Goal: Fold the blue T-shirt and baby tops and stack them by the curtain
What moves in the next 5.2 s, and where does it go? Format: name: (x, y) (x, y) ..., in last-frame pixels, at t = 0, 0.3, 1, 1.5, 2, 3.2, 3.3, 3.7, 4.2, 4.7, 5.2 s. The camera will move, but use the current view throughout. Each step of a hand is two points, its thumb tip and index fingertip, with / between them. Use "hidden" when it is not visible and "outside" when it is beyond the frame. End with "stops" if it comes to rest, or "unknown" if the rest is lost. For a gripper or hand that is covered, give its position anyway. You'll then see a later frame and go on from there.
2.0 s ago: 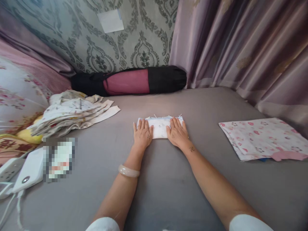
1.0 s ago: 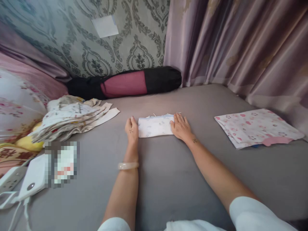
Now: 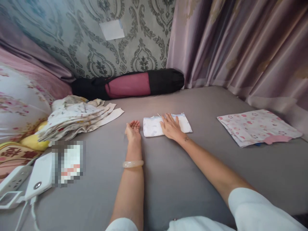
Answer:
white baby top with blue trim: (167, 125) (167, 125) (167, 125) (167, 125) (167, 125) (167, 125) (167, 125) (167, 125) (168, 124) (168, 111) (166, 125)
left hand: (128, 124)/(133, 122) (128, 124)/(134, 122) (128, 124)/(134, 122) (128, 124)/(134, 122) (148, 119)/(150, 118) (156, 123)/(157, 123) (154, 122)/(155, 121) (151, 120)/(151, 115) (151, 120)/(151, 116) (148, 109)/(150, 108) (146, 133)/(152, 131)
right hand: (161, 122)/(162, 117) (159, 125)/(159, 118) (151, 127)/(153, 119) (144, 129)/(145, 120) (158, 123)/(158, 116) (174, 120)/(172, 117) (176, 118)/(173, 118) (178, 117)/(177, 115) (180, 116)/(178, 115) (186, 108)/(181, 106) (188, 128)/(181, 127)

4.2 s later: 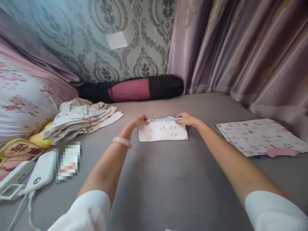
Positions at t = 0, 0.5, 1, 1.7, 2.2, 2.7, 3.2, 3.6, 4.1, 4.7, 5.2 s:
white baby top with blue trim: (163, 130) (163, 116) (161, 131) stops
left hand: (147, 124)/(147, 120) (144, 114)/(146, 112) (141, 137)/(147, 135) (153, 132)/(153, 128) (158, 130)/(158, 125) (159, 128)/(159, 123) (160, 129)/(159, 124) (156, 129)/(153, 124) (153, 129)/(151, 123) (148, 128)/(145, 122) (144, 129)/(143, 123)
right hand: (177, 122)/(175, 121) (181, 114)/(177, 112) (184, 135)/(176, 133) (168, 132)/(165, 126) (160, 132)/(159, 124) (162, 130)/(161, 123) (162, 130)/(162, 124) (165, 130)/(167, 123) (168, 129)/(171, 123) (172, 128)/(176, 122) (173, 128)/(176, 121)

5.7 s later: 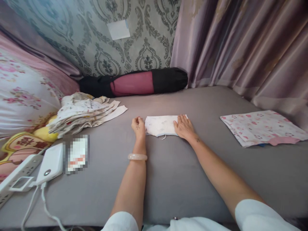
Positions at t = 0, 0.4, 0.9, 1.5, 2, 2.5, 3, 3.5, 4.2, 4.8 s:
left hand: (139, 118)/(140, 117) (138, 118)/(139, 118) (138, 118)/(139, 118) (137, 118)/(139, 118) (136, 118)/(138, 118) (137, 118)/(139, 118) (141, 117)/(143, 117) (159, 123)/(161, 120) (161, 123)/(163, 120) (149, 120)/(147, 120)
right hand: (175, 122)/(179, 116) (164, 121)/(167, 115) (160, 122)/(162, 117) (153, 124)/(157, 117) (144, 123)/(147, 117) (149, 121)/(151, 114) (156, 122)/(157, 116) (164, 122)/(166, 116) (173, 123)/(176, 116) (190, 116)/(187, 117)

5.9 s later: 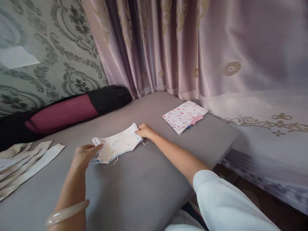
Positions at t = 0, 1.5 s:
white baby top with blue trim: (118, 144) (188, 109)
left hand: (103, 145)/(98, 150) (177, 113)/(176, 115)
right hand: (136, 133)/(137, 134) (200, 98)/(199, 98)

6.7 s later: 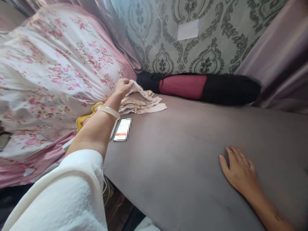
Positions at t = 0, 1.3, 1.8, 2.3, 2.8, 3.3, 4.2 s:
cream printed baby top with yellow trim: (135, 89) (209, 122) (221, 125) (216, 125) (221, 133) (224, 138) (223, 135)
left hand: (135, 82)/(133, 85) (210, 85)/(208, 75) (248, 91)/(236, 90) (221, 104)/(219, 94) (201, 113)/(200, 110) (192, 130)/(196, 121) (192, 115)/(192, 117)
right hand: (222, 157)/(226, 149) (232, 147)/(227, 143) (216, 125)/(228, 124) (242, 124)/(238, 120) (244, 128)/(243, 119) (251, 132)/(251, 123) (277, 129)/(270, 127)

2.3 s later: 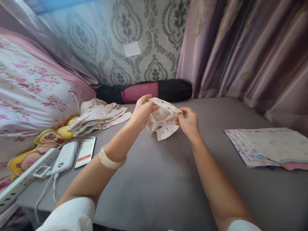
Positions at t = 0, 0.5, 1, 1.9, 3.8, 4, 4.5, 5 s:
cream printed baby top with yellow trim: (163, 119) (166, 124) (172, 127) (169, 125) (165, 120) (166, 114) (165, 122) (162, 140)
left hand: (157, 103)/(154, 95) (151, 112)/(151, 110) (152, 128)/(154, 120) (146, 116)/(148, 117) (134, 96)/(135, 97) (135, 95)/(137, 97) (133, 98)/(135, 99) (122, 107)/(125, 107)
right hand: (179, 113)/(177, 111) (175, 116)/(174, 110) (180, 117)/(180, 111) (191, 111)/(190, 111) (202, 97)/(201, 97) (201, 94)/(199, 96) (202, 96)/(198, 98) (209, 105)/(204, 105)

